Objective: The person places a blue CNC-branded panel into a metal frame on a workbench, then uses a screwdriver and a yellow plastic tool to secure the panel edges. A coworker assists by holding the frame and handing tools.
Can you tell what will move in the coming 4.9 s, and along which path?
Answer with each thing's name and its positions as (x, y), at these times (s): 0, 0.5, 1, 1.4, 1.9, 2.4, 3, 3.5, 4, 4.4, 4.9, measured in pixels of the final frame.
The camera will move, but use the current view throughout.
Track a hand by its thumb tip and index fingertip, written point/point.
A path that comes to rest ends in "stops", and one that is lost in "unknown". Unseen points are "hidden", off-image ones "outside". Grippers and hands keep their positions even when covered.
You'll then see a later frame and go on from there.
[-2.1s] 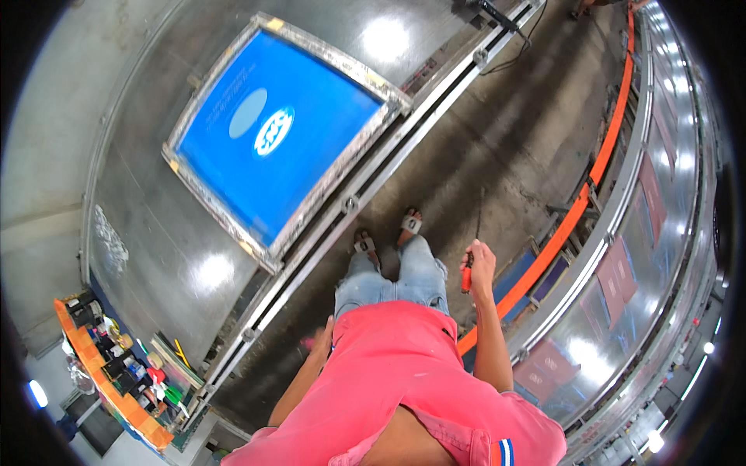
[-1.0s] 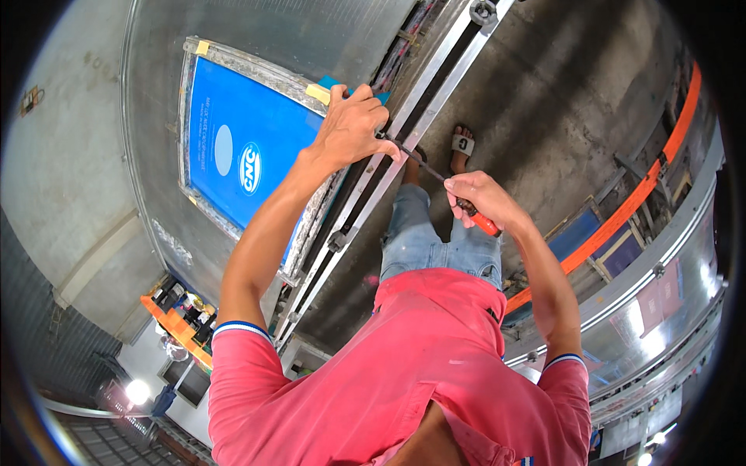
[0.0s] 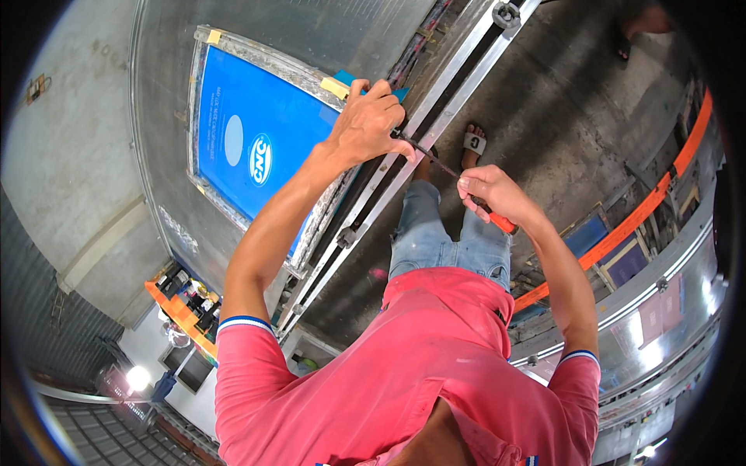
blue CNC screen in metal frame: (266, 143) (259, 143) (268, 151) (275, 152) (274, 160) (320, 132) (313, 133) (314, 133) (314, 132) (305, 141) (298, 146)
orange-handled screwdriver: (476, 200) (492, 206) (373, 56) (342, 39) (339, 34) (340, 36) (336, 33) (333, 31) (334, 28) (331, 37) (334, 36)
left hand: (409, 161)/(391, 127) (413, 157)/(400, 116) (269, 219)/(254, 223) (287, 225)/(258, 220) (284, 229)/(254, 225) (443, 309)/(456, 313) (298, 253)/(287, 241) (307, 199)/(280, 173) (308, 194)/(288, 169) (314, 200)/(291, 172) (325, 203)/(292, 173)
right hand: (460, 182)/(466, 200) (478, 190)/(478, 204) (363, 79)/(376, 65) (335, 57)/(340, 27) (335, 54)/(344, 25) (335, 56)/(345, 26) (333, 54)/(340, 26) (337, 50)/(343, 31) (338, 47)/(343, 27) (331, 54)/(337, 31) (330, 55)/(341, 28)

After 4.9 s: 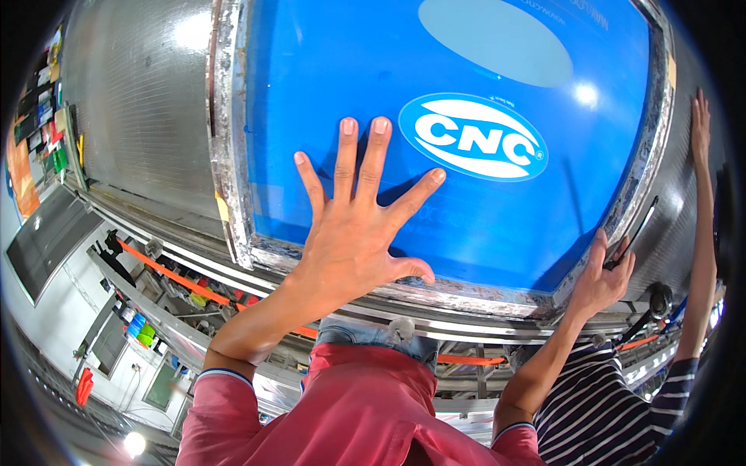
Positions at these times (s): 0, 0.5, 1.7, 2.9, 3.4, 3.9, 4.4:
blue CNC screen in metal frame: (457, 128) (466, 121) (465, 116) (470, 122) (473, 131) (497, 137) (500, 165)
orange-handled screwdriver: (620, 249) (616, 251) (612, 254) (615, 245) (511, 354) (507, 323) (505, 329)
left hand: (425, 272)/(439, 177) (503, 298)/(528, 202) (491, 287)/(526, 195) (476, 274)/(504, 188) (506, 298)/(549, 250) (515, 301)/(559, 283) (513, 298)/(551, 274)
right hand: (603, 231)/(619, 239) (601, 233)/(617, 236) (594, 237)/(617, 236) (604, 231)/(623, 231) (547, 336)/(535, 328) (499, 333)/(490, 328) (504, 336)/(494, 332)

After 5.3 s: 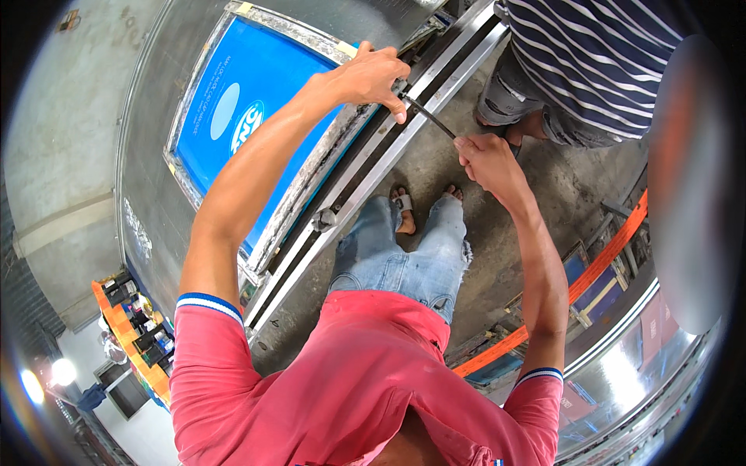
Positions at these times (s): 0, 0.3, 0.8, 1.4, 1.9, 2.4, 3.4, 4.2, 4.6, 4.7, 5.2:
blue CNC screen in metal frame: (252, 126) (250, 129) (232, 141) (234, 146) (230, 152) (310, 125) (312, 124) (292, 132) (282, 135) (281, 135) (274, 135)
orange-handled screwdriver: (457, 140) (478, 163) (409, 33) (343, 20) (342, 15) (351, 11) (348, 8) (336, 18) (334, 20) (334, 21) (344, 24)
left hand: (398, 124)/(392, 84) (403, 124)/(401, 83) (265, 179)/(246, 177) (236, 222)/(220, 220) (230, 219)/(215, 216) (230, 216)/(206, 213) unknown
right hand: (455, 143)/(465, 162) (464, 140)/(471, 167) (386, 48)/(404, 41) (335, 38)/(343, 16) (334, 29)/(354, 20) (343, 26)/(359, 13) (341, 25)/(354, 14) (330, 33)/(344, 21) (328, 37)/(339, 25) (328, 38)/(338, 24) (335, 41)/(341, 19)

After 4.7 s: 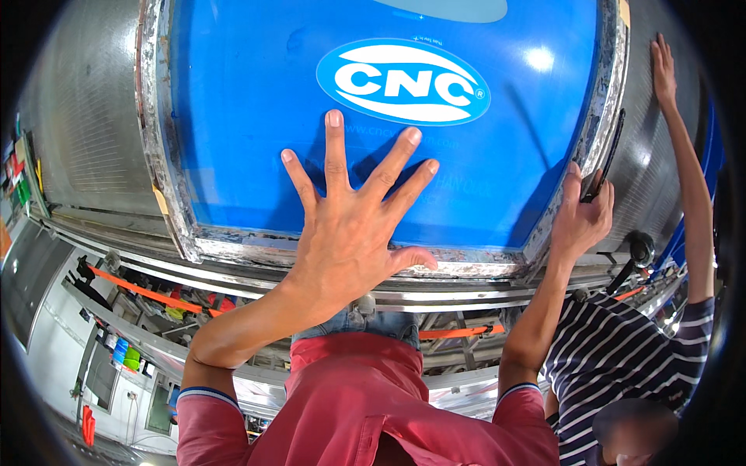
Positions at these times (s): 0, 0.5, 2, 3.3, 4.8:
blue CNC screen in metal frame: (396, 87) (400, 80) (403, 74) (394, 85) (400, 67)

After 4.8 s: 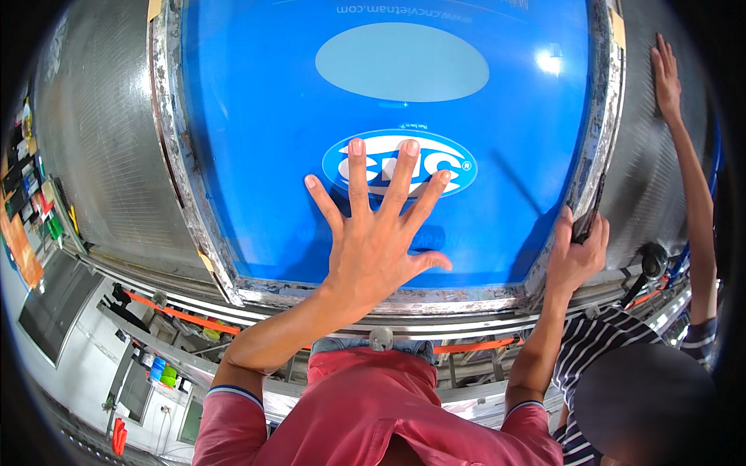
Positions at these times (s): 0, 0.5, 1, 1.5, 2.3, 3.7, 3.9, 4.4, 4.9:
blue CNC screen in metal frame: (396, 140) (389, 140) (388, 127) (387, 129) (421, 140) (233, 178) stops
orange-handled screwdriver: (585, 224) (586, 219) (581, 217) (581, 220) (591, 221) (80, 188) stops
yellow T-handle wrench: (73, 218) (73, 218) (73, 218) (73, 218) (73, 218) (73, 218) (79, 221) (92, 195) (106, 207)
small metal T-shaped tool: hidden hidden hidden hidden hidden (55, 212) (55, 212) (54, 196) (54, 182)
left hand: (444, 267)/(443, 177) (433, 269)/(436, 194) (441, 272)/(440, 195) (464, 261)/(474, 182) (475, 270)/(490, 190) (100, 264)/(100, 258) (80, 245)/(84, 240) (73, 181)/(76, 179) (55, 175)/(53, 175)
right hand: (566, 210)/(589, 206) (565, 204)/(590, 200) (564, 200)/(590, 198) (563, 204)/(588, 201) (573, 210)/(590, 212) (104, 165)/(96, 150) (87, 192)/(88, 184) (91, 205)/(87, 196) (108, 205)/(104, 200)

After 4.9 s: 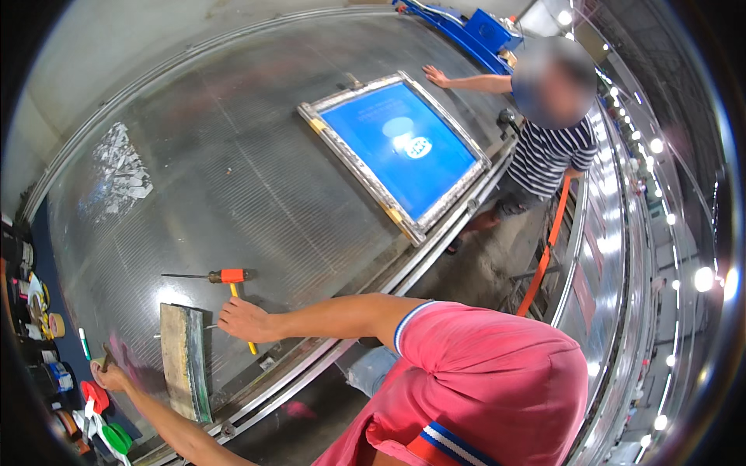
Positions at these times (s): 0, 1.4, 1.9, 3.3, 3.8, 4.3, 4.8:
blue CNC screen in metal frame: (399, 149) (432, 152) (455, 155) stops
yellow T-handle wrench: (242, 318) (262, 311) stops
small metal T-shaped tool: (106, 360) (494, 235) (511, 213) (502, 171) stops
left hand: (104, 355)/(100, 357) (393, 230)/(397, 251) (427, 234)/(427, 257) (421, 237)/(424, 261) stops
right hand: (237, 327)/(232, 322) (488, 242)/(485, 245) (507, 219)/(502, 220) (492, 174)/(493, 181) (488, 179)/(492, 186) (493, 164)/(496, 182) (494, 169)/(498, 183)

